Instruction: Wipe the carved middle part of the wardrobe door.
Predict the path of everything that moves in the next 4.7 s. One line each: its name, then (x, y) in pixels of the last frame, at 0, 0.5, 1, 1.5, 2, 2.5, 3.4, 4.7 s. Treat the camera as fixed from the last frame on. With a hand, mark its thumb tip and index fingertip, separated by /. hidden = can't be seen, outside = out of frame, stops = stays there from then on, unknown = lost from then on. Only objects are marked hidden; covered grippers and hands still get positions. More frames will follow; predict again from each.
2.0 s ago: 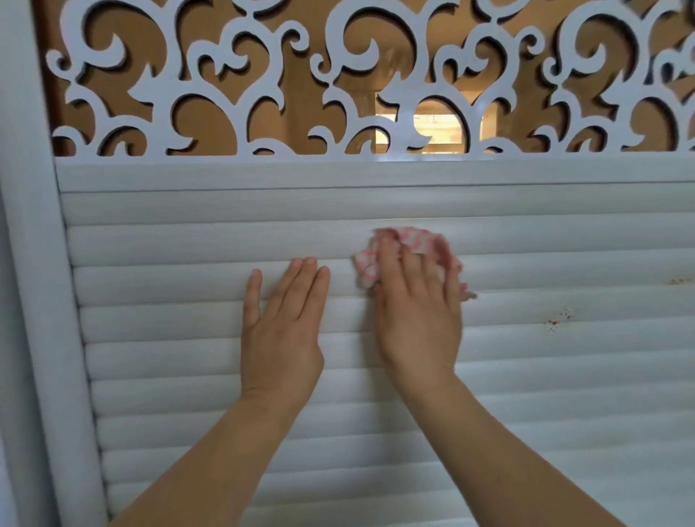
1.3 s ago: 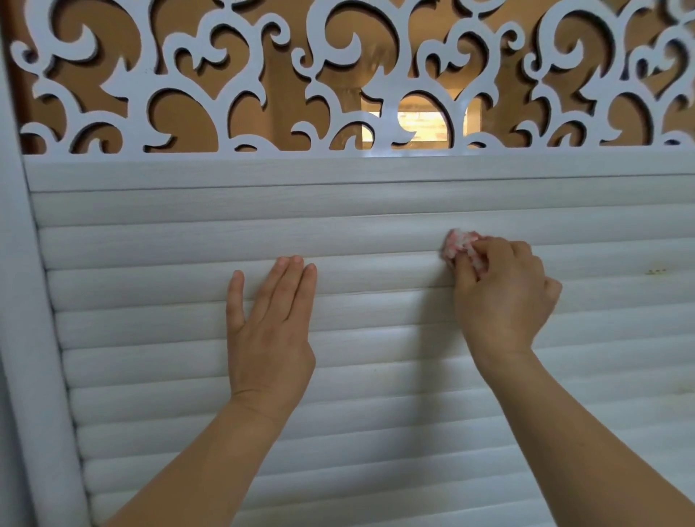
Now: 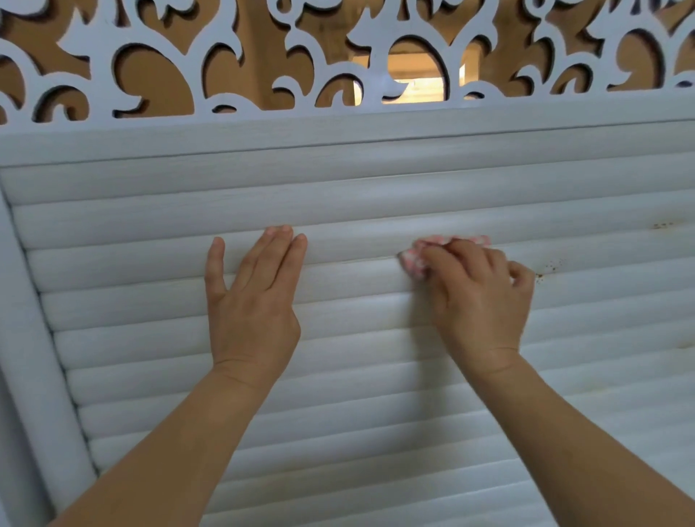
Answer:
pink and white patterned cloth: (430, 255) (341, 268) (410, 264) (467, 291) (367, 317) (447, 328) (413, 334) (454, 462)
left hand: (259, 285)/(286, 235) (268, 291)/(288, 236) (281, 303)/(287, 240) (264, 315)/(286, 260) (260, 369)/(290, 313) (243, 374)/(282, 316) (245, 375)/(282, 316) (330, 392)/(347, 347)
right hand: (434, 265)/(426, 251) (359, 268)/(353, 264) (413, 280)/(411, 264) (470, 307)/(465, 289) (352, 353)/(337, 308) (441, 355)/(427, 324) (419, 331)/(413, 325) (454, 395)/(442, 406)

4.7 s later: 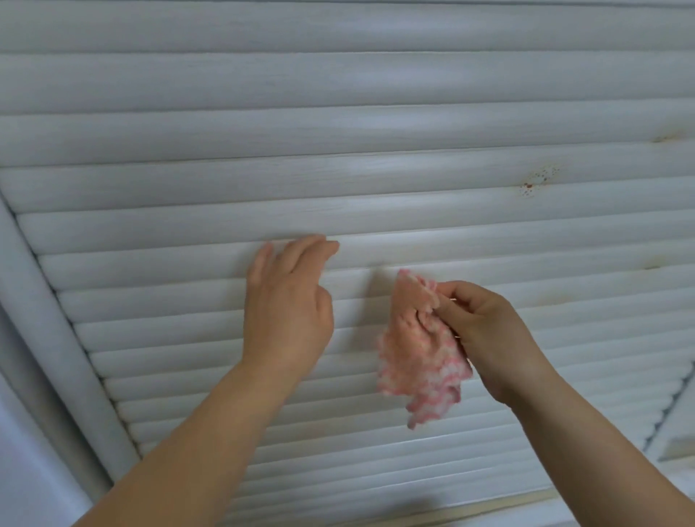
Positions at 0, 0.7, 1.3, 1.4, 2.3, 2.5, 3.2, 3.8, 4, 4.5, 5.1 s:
pink and white patterned cloth: (421, 348) (440, 371) (452, 345) (446, 344) (377, 348) (388, 331) (589, 267) (575, 206) (569, 208) (495, 201) (547, 197)
left hand: (309, 284)/(328, 245) (427, 331)/(418, 331) (403, 327)/(393, 277) (434, 353)/(422, 287) (360, 339)/(380, 337) (393, 322)/(394, 311) (465, 239)/(475, 219) (430, 224)/(449, 180) (428, 222)/(449, 177) (431, 222)/(449, 178) (428, 221)/(452, 167)
right hand: (428, 293)/(416, 301) (470, 370)/(447, 337) (466, 310)/(452, 305) (456, 317)/(444, 311) (418, 343)/(402, 343) (413, 367)/(400, 345) (601, 234)/(619, 231) (537, 224)/(541, 208) (534, 233)/(547, 203) (490, 204)/(491, 189) (519, 203)/(531, 192)

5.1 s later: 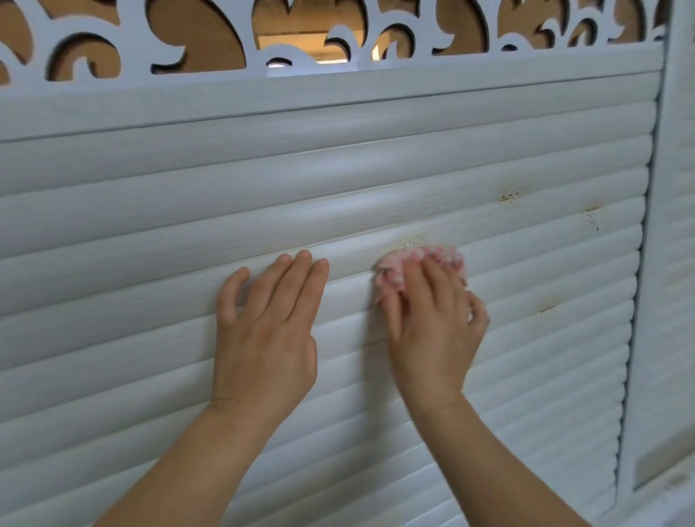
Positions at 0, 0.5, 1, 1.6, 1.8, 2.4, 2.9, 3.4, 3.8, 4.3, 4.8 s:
pink and white patterned cloth: (418, 269) (464, 248) (435, 232) (393, 243) (428, 233) (502, 215) (509, 213) (525, 177) (546, 169) (553, 168) (628, 164)
left hand: (292, 327)/(310, 260) (287, 320)/(310, 251) (284, 310)/(307, 246) (334, 278)/(350, 225) (328, 281)/(350, 230) (427, 248)/(427, 197) (420, 244)/(426, 191) (423, 248)/(424, 188) (422, 243)/(426, 181) (501, 237)/(492, 186) (500, 230)/(498, 185)
right hand: (391, 282)/(405, 265) (437, 263)/(460, 235) (415, 260)/(427, 225) (374, 270)/(379, 234) (416, 259)/(425, 228) (500, 235)/(502, 205) (496, 238)/(503, 202) (506, 205)/(511, 165) (533, 189)/(529, 154) (550, 197)/(540, 164) (622, 174)/(627, 144)

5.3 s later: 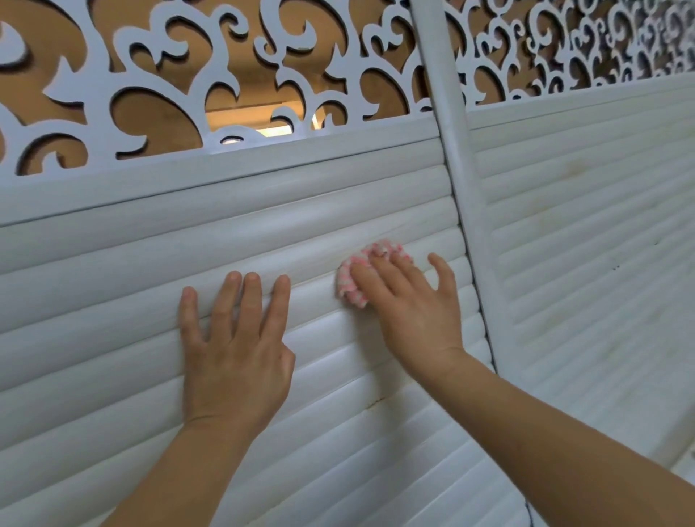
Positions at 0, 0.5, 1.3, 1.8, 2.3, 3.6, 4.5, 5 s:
pink and white patterned cloth: (367, 272) (419, 276) (449, 273) (433, 281) (355, 341) (303, 419) (417, 376) (326, 449)
left hand: (264, 331)/(268, 276) (266, 326)/(267, 276) (265, 326)/(267, 278) (267, 327)/(267, 278) (270, 329)/(267, 279) (245, 459)/(251, 388) stops
right hand: (389, 297)/(366, 269) (424, 294)/(413, 271) (465, 295)/(442, 260) (434, 301)/(422, 272) (364, 361)/(364, 329) (306, 430)/(290, 415) (427, 381)/(423, 353) (347, 460)/(322, 436)

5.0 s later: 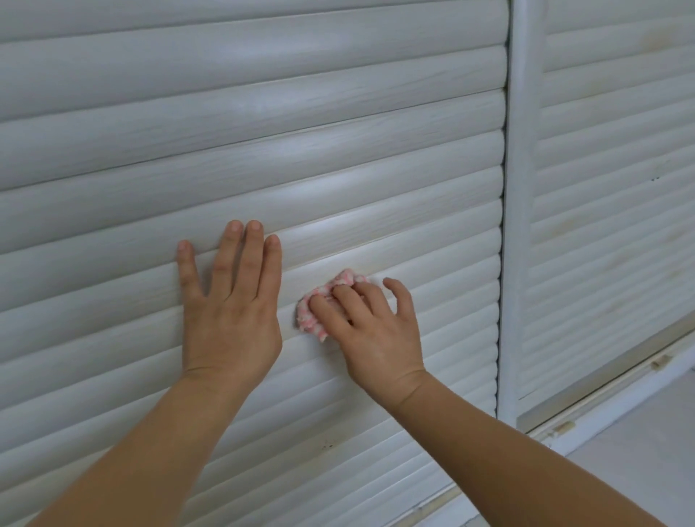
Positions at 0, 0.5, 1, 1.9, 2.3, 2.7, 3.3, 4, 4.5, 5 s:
pink and white patterned cloth: (329, 302) (430, 266) (460, 252) (383, 326) (277, 356) (195, 395) (222, 345) (187, 368) (23, 442) (161, 445)
left hand: (251, 294)/(258, 234) (250, 296)/(258, 235) (255, 292)/(260, 235) (212, 374)/(217, 303) (169, 460)/(165, 378) (141, 512)/(144, 420) (144, 526)/(147, 435) outside/(35, 477) outside/(33, 513) outside/(32, 520)
right hand: (348, 312)/(325, 293) (430, 282)/(427, 256) (469, 264)/(456, 236) (386, 335)/(373, 311) (289, 386)/(275, 350) (211, 403)/(200, 380) (223, 360)/(218, 345) (206, 376)/(182, 377) (32, 448)/(24, 438) (174, 442)/(148, 440)

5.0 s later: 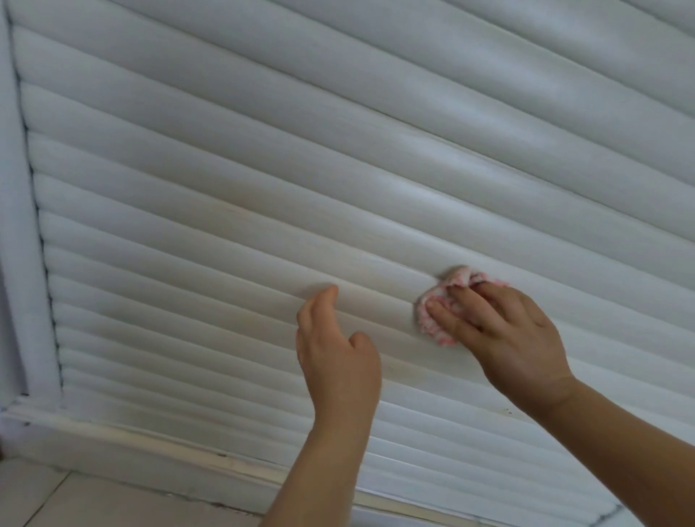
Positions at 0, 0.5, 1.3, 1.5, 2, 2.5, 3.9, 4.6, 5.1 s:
pink and white patterned cloth: (452, 304) (368, 281) (370, 279) (351, 270) (312, 246) (339, 166) (297, 233) (262, 232) (194, 213)
left hand: (344, 336)/(332, 283) (338, 333)/(307, 278) (309, 317)/(284, 256) (302, 312)/(287, 253) (259, 282)/(223, 233) (255, 275)/(212, 227) (196, 277)/(149, 233) (182, 282)/(144, 236) (181, 284)/(149, 238)
right hand: (474, 310)/(437, 292) (384, 288)/(357, 275) (380, 285)/(360, 271) (360, 274)/(343, 259) (323, 252)/(304, 233) (340, 173)/(345, 139) (318, 231)/(289, 208) (286, 233)/(274, 210) (217, 214)/(203, 189)

